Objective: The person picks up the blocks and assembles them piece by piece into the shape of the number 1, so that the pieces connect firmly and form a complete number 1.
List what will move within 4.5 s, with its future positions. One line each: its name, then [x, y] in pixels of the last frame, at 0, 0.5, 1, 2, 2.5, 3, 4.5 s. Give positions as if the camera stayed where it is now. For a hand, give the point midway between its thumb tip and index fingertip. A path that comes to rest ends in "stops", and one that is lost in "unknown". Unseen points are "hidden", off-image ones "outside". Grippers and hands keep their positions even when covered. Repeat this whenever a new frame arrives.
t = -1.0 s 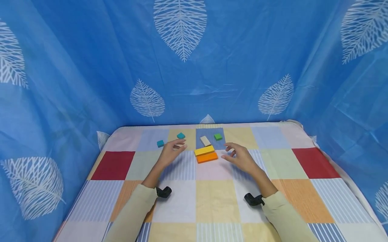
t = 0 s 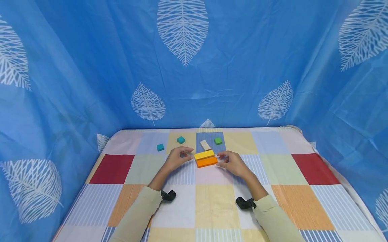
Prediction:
long yellow block: [204, 155] [204, 155] [204, 155] [204, 155] [203, 157] [203, 157] [201, 166]
long orange block: [207, 161] [207, 161] [207, 163] [209, 164] [213, 166] [213, 165] [219, 160]
left hand: [194, 154] [198, 158] [197, 158] [197, 159] [197, 161] [197, 160] [195, 168]
right hand: [218, 160] [217, 162] [216, 164] [218, 167] [222, 166] [222, 167] [228, 161]

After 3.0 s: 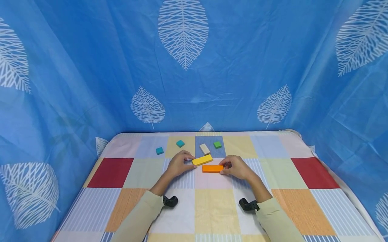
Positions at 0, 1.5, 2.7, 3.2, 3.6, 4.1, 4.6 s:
long yellow block: [202, 160] [200, 169] [206, 188] [206, 190] stops
long orange block: [213, 169] [219, 163] [215, 172] [214, 172] [214, 174] [213, 176] [211, 177]
left hand: [197, 163] [195, 171] [200, 190] stops
right hand: [221, 170] [228, 165] [224, 173] [222, 175] [222, 176] [224, 179] [220, 183]

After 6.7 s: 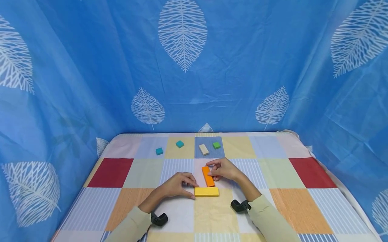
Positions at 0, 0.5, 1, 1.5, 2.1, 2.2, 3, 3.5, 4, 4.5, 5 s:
right hand: [209, 170] [209, 171] [210, 171] [209, 171] [209, 171] [209, 172] [209, 170] [210, 162] [207, 152] [205, 148] [204, 149]

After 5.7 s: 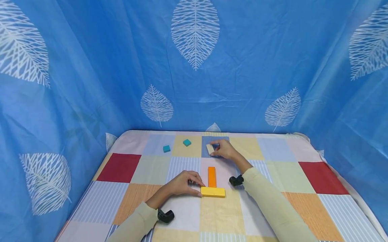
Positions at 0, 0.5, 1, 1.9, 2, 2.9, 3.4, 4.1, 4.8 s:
beige wooden block: [210, 149] [211, 150] [212, 154] [213, 158] [213, 158] [213, 159] stops
right hand: [211, 149] [213, 150] [213, 154] [216, 154] [216, 154] [215, 156] [215, 157] stops

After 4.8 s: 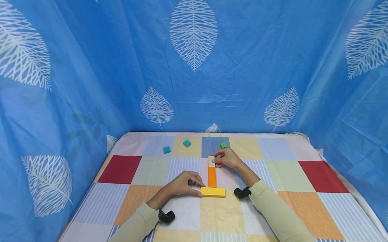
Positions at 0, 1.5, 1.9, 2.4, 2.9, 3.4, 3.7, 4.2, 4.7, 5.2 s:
small green block: [224, 145] [224, 145] [224, 145] [224, 145] [223, 145] [223, 145] [223, 145] [222, 146] [220, 147] [216, 148]
right hand: [214, 159] [224, 142] [228, 140] [227, 142] [226, 144] [225, 145] [225, 146] [225, 146] [223, 147] [219, 148]

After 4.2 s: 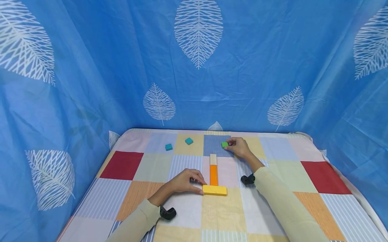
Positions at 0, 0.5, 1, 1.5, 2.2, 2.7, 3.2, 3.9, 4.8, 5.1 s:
small green block: [225, 145] [223, 146] [218, 146] [217, 148] [217, 148] [216, 148] stops
right hand: [228, 145] [226, 146] [221, 147] [219, 149] [221, 146] [219, 147] [217, 148] stops

